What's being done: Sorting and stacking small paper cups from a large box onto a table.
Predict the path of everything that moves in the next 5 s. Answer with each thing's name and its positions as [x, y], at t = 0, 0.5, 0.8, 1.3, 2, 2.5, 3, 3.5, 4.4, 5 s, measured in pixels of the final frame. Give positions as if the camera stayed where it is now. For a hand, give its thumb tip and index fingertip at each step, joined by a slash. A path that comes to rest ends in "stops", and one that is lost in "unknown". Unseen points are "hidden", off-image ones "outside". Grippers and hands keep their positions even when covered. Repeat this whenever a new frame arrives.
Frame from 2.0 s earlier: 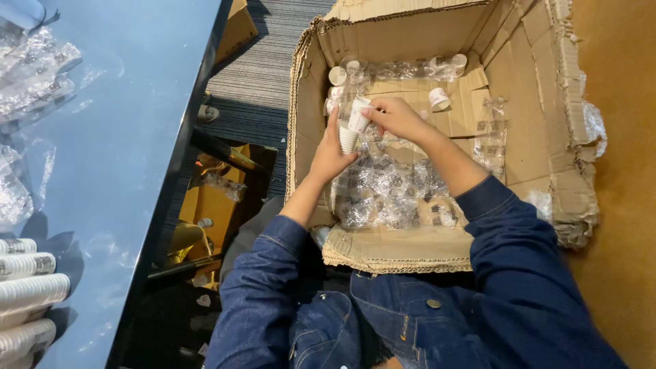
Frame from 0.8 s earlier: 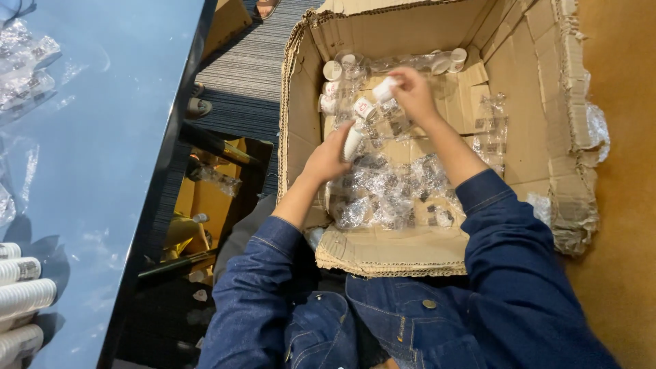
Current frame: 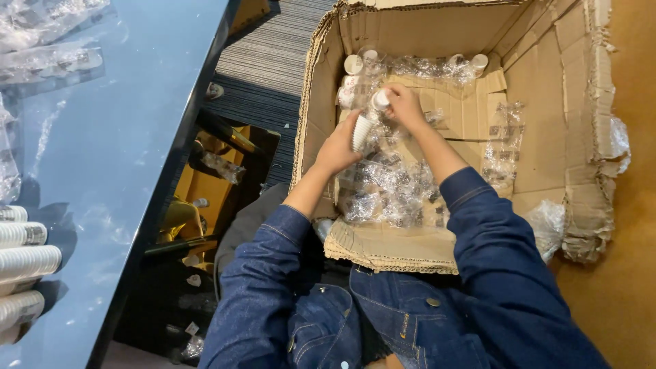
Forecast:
small white paper cup: [380, 99] [366, 116] hidden hidden hidden hidden hidden hidden hidden hidden
small white paper cup: [478, 65] [478, 65] [478, 65] [478, 65] [478, 65] [454, 62] [452, 65] [430, 68] [275, 162] hidden
small white paper cup: [456, 65] [456, 65] [456, 65] [456, 65] [456, 65] [456, 65] [456, 65] [432, 52] [363, 111] hidden
crumpled clear plastic wrapper: [420, 67] [420, 67] [420, 67] [420, 67] [398, 76] [414, 105] stops
left hand: [359, 155]/[357, 109] [365, 152]/[350, 98] [366, 149]/[353, 99] [349, 164]/[356, 123] [348, 167]/[356, 126] [344, 168]/[355, 125] [343, 167]/[357, 124] [354, 158]/[359, 113] [367, 150]/[364, 100] [363, 144]/[347, 90]
right hand: [387, 92]/[382, 87] [362, 118]/[361, 103] [393, 95]/[369, 83] [358, 112]/[347, 90] [413, 104]/[419, 70] [453, 72]/[463, 61] [448, 75]/[463, 55] [430, 68]/[430, 70] [372, 101]/[369, 79] [366, 101]/[366, 107]

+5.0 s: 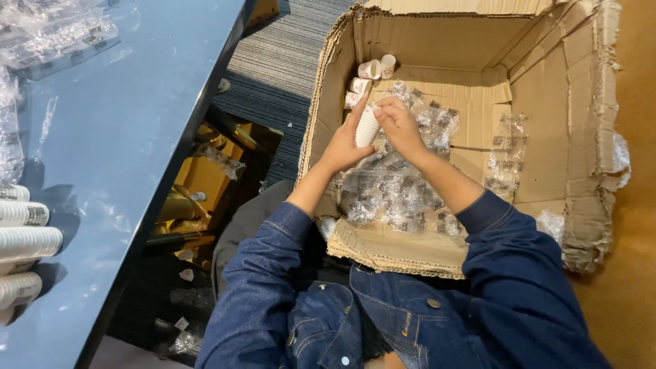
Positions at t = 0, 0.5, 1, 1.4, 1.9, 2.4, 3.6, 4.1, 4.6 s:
tall stack of white paper cups: [366, 129] [355, 146] [352, 147] [358, 131] [385, 128] [363, 123] [373, 133] [372, 138] [384, 127]
small white paper cup: [353, 100] [353, 100] [346, 102] [366, 92] [412, 107] hidden hidden hidden hidden
small white paper cup: [361, 86] [361, 86] [355, 85] [375, 77] [420, 99] hidden hidden hidden hidden
small white paper cup: [370, 70] [370, 70] [370, 70] [370, 70] [370, 70] [370, 70] [408, 70] [407, 65] [417, 84]
small white paper cup: [387, 66] [387, 66] [387, 66] [387, 66] [387, 66] [387, 66] hidden [417, 66] [423, 76]
left hand: [374, 148]/[364, 94] [363, 143]/[354, 119] [359, 149]/[350, 124] [364, 142]/[354, 110] [395, 145]/[389, 98] [371, 141]/[359, 95] [381, 148]/[371, 102] [381, 149]/[373, 103] [391, 139]/[388, 94]
right hand: [380, 107]/[379, 112] [353, 122]/[350, 97] [345, 121]/[343, 94] [371, 90]/[370, 77] [403, 116]/[394, 97] [388, 99]/[374, 99] [396, 85]/[397, 70] [403, 75]/[414, 54] [415, 86]/[411, 91]

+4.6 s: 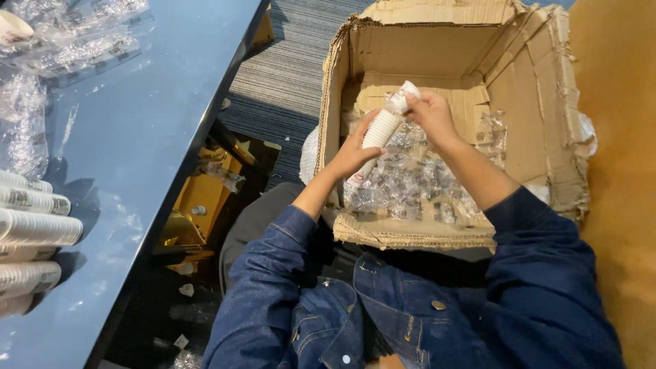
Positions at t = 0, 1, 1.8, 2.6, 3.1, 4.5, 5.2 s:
tall stack of white paper cups: [375, 141] [398, 132] [464, 97] [417, 133] [424, 129] [431, 115] [383, 141]
clear plastic sleeve: hidden [351, 143] [377, 149] [381, 162] [388, 164] [392, 150] [376, 161]
left hand: [382, 152]/[377, 110] [356, 150]/[349, 144] [369, 147]/[367, 146] [384, 138]/[391, 137] [386, 142]/[386, 142] [376, 139]/[369, 112] [383, 163]/[371, 139]
right hand: [404, 102]/[401, 106] [384, 150]/[429, 98] [455, 104]/[509, 89] [408, 150]/[460, 106] [417, 145]/[463, 105] [416, 131]/[475, 93] [387, 148]/[404, 140]

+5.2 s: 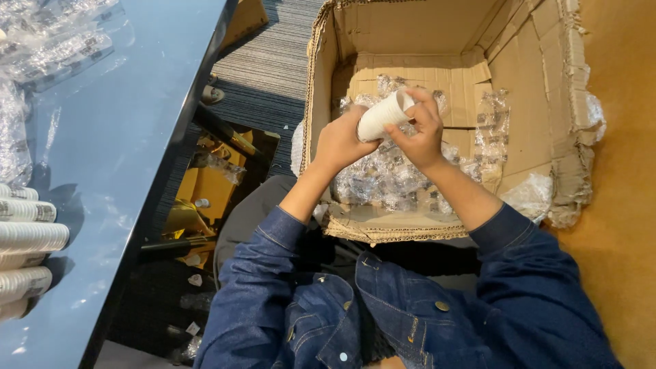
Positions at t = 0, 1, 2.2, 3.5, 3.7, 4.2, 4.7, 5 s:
tall stack of white paper cups: [382, 118] [388, 133] [378, 120] [392, 130] [394, 134] [407, 124] [198, 149] [123, 198]
clear plastic sleeve: [375, 138] [386, 141] [378, 116] [392, 126] [394, 134] [407, 124] [196, 148] [121, 198]
left hand: [381, 140]/[370, 116] [356, 113]/[355, 87] [388, 141]/[375, 108] [390, 127]/[382, 118] [366, 104]/[367, 108] [373, 108]/[381, 111] [249, 161]/[211, 147] [220, 199]/[181, 192]
right hand: [386, 125]/[404, 116] [392, 125]/[393, 120] [391, 130]/[400, 102] [399, 121]/[394, 108] [412, 109]/[396, 105] [383, 136]/[389, 106] [237, 149]/[228, 123] [170, 187]/[165, 163]

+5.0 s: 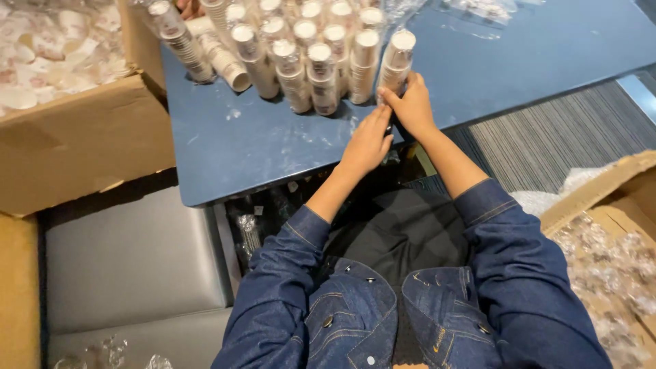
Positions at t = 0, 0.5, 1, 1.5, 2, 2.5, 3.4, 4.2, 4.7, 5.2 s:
tall stack of white paper cups: [395, 68] [385, 53] [391, 61] [391, 61] [391, 61] [391, 61] [391, 61] hidden hidden hidden
clear plastic sleeve: [395, 66] [385, 53] [391, 61] [391, 61] [391, 61] [391, 61] [391, 61] hidden hidden hidden
left hand: [390, 136]/[385, 102] [386, 120]/[385, 97] [389, 119]/[392, 94] [379, 140]/[377, 126] [371, 163]/[370, 148] [329, 154]/[332, 135] [324, 156]/[330, 142] [141, 102]/[151, 98] [100, 73]/[108, 66] [99, 99]/[102, 71]
right hand: [381, 90]/[399, 75] [387, 92]/[408, 63] [394, 109]/[400, 84] [373, 137]/[367, 118] [364, 157]/[358, 138] [316, 145]/[317, 126] [317, 148]/[316, 127] [114, 93]/[98, 75] [135, 87]/[149, 80] [150, 120]/[134, 90]

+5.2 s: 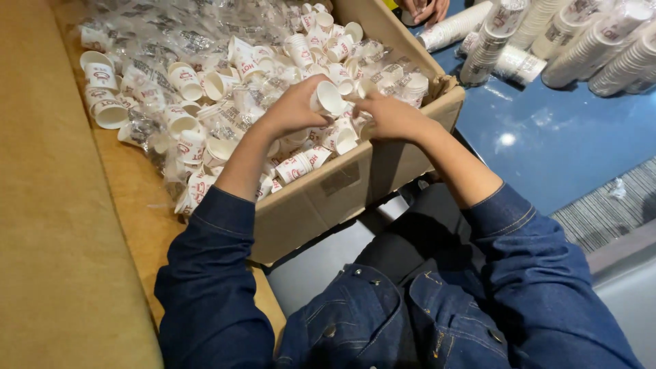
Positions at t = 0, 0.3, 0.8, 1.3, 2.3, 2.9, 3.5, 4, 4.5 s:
short stack of red-printed paper cups: [326, 99] [330, 102] [326, 94] [320, 106] [330, 99] [325, 108] [329, 117] [327, 107] [314, 100]
red-printed paper cup: hidden [367, 76] [334, 91] hidden hidden hidden hidden hidden hidden
left hand: [332, 119]/[330, 89] [336, 120]/[334, 91] [344, 115]/[335, 70] [330, 128]/[337, 72] [334, 118]/[337, 48] [329, 124]/[330, 87] [334, 141]/[336, 107] [332, 128]/[339, 74] [314, 119]/[318, 87]
right hand: [368, 133]/[348, 106] [378, 69]/[371, 64] [353, 105]/[342, 84] [356, 92]/[349, 86] [351, 92]/[342, 88] [356, 88]/[360, 88] [348, 113]/[343, 104] [338, 98]/[342, 112] [353, 87]/[348, 100]

